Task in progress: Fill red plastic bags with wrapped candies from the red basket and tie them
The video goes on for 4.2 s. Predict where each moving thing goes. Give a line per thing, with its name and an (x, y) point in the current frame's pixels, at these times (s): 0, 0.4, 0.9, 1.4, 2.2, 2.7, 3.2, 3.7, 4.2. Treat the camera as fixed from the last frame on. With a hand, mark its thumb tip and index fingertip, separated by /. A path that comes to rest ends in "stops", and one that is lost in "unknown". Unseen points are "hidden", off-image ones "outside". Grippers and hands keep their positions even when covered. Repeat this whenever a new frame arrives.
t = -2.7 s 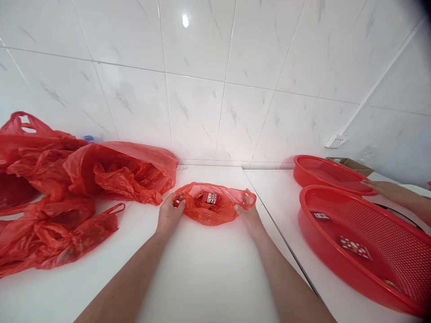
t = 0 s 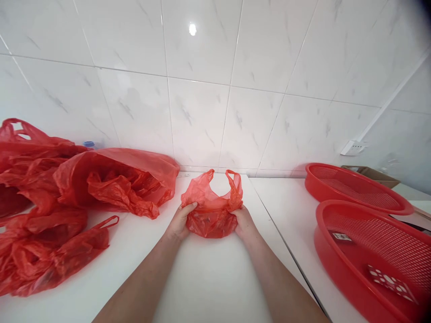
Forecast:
red plastic bag: (212, 214) (215, 212) (218, 216) (213, 221) (214, 221) (214, 232) (219, 237) stops
left hand: (198, 204)/(199, 199) (194, 202)/(197, 197) (196, 202)/(200, 199) (195, 201)/(200, 203) (195, 201)/(199, 206) (204, 204)/(209, 211) (217, 219)/(214, 204) (215, 211)/(216, 215) (209, 208)/(207, 214)
right hand: (227, 210)/(229, 203) (246, 207)/(240, 195) (242, 203)/(240, 198) (227, 211)/(224, 207) (233, 202)/(229, 203) (224, 201)/(214, 215) (221, 208)/(227, 218) (223, 207)/(224, 216) (217, 220)/(215, 207)

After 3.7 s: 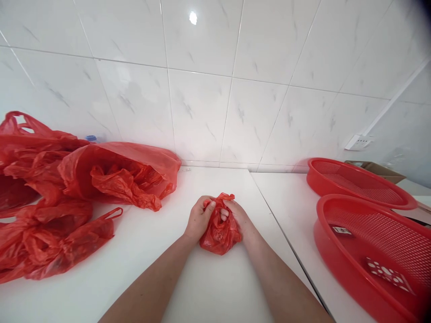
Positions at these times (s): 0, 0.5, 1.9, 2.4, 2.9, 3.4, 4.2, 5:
red plastic bag: (220, 229) (218, 230) (227, 206) (221, 207) (217, 211) (185, 226) (34, 222) hidden
red plastic bag: (126, 188) (126, 188) (126, 188) (126, 188) (126, 188) (126, 188) (126, 188) (215, 211)
left hand: (215, 204)/(217, 207) (210, 200)/(208, 207) (199, 195)/(199, 199) (200, 197)/(195, 186) (214, 213)/(214, 213) (185, 221)/(178, 225) (88, 221)/(56, 206) (211, 247)/(221, 250)
right hand: (224, 200)/(225, 208) (218, 213)/(216, 200) (260, 199)/(257, 193) (237, 203)/(233, 198) (227, 207)/(222, 206) (229, 205)/(227, 203) (229, 205)/(226, 204) (221, 204)/(217, 205)

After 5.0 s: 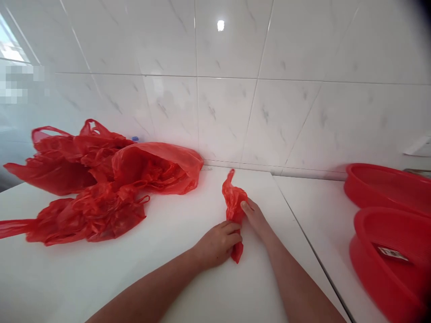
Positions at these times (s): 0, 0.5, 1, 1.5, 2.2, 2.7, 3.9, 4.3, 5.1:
red plastic bag: (234, 208) (257, 193) (218, 198) (223, 195) (232, 199) (225, 202) (229, 213) (220, 217) (233, 213)
left hand: (228, 242)/(239, 246) (208, 200)/(214, 193) (221, 203)/(222, 195) (212, 196)/(214, 193) (199, 195)/(199, 189) (196, 194)/(196, 190) (212, 199)/(211, 204) (206, 196)/(204, 196) (229, 229)/(231, 207)
right hand: (240, 202)/(236, 203) (265, 195)/(268, 192) (223, 215)/(222, 199) (239, 201)/(241, 201) (272, 194)/(268, 192) (252, 200)/(251, 200) (272, 188)/(274, 190) (229, 214)/(232, 203) (245, 200)/(249, 198)

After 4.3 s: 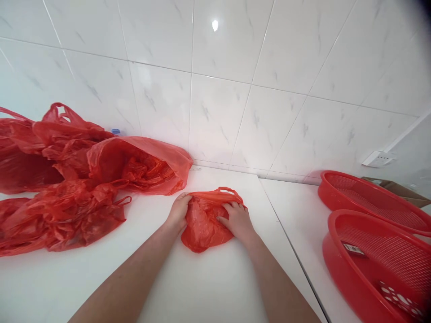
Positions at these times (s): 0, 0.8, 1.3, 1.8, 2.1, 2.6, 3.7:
red plastic bag: (209, 220) (222, 216) (224, 216) (220, 221) (222, 219) (224, 218) (226, 219)
red plastic basket: (384, 267) (384, 267) (384, 267) (384, 267) (384, 267) (384, 267) outside
left hand: (195, 198)/(193, 198) (217, 232)/(220, 210) (210, 203)/(210, 196) (203, 201)/(201, 200) (209, 206)/(207, 196) (206, 205)/(205, 198) (208, 206)/(207, 203)
right hand: (217, 216)/(221, 205) (234, 202)/(237, 200) (250, 200)/(249, 208) (225, 209)/(228, 206) (227, 209)/(232, 207) (285, 220)/(284, 211) (362, 312)/(362, 306)

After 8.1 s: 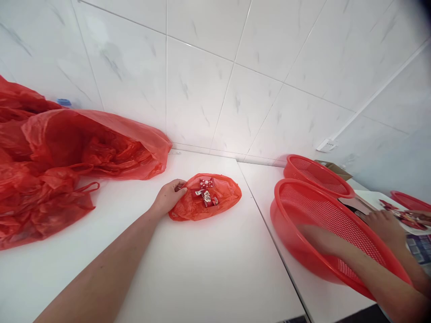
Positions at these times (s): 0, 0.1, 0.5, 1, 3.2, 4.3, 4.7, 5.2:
red plastic bag: (205, 198) (205, 198) (205, 200) (204, 199) (206, 189) (209, 189) (216, 164) (212, 180)
dark red wrapped candy: hidden (304, 214) (239, 186) (217, 192) hidden hidden hidden hidden
left hand: (187, 189)/(189, 187) (187, 188)/(189, 187) (187, 189)/(189, 186) (187, 188)/(189, 186) (166, 178)/(164, 181) (172, 175)/(173, 179) (183, 124)/(179, 128) (182, 123)/(178, 129)

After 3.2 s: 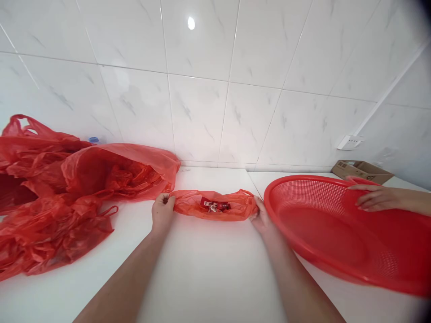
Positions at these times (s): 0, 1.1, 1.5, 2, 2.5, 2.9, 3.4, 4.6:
red plastic bag: (214, 205) (217, 205) (219, 180) (216, 197) (217, 207) (218, 197) (212, 206) (214, 214)
left hand: (175, 197)/(173, 200) (179, 194)/(180, 198) (184, 146)/(180, 150) (181, 146)/(180, 151) (198, 220)/(200, 195) (202, 192)/(200, 189) (201, 200)/(203, 195) (201, 195)/(202, 196)
right hand: (254, 198)/(250, 198) (259, 195)/(252, 192) (270, 162)/(271, 166) (282, 169)/(279, 172) (231, 205)/(232, 194) (237, 191)/(237, 189) (222, 197)/(221, 192) (232, 192)/(231, 192)

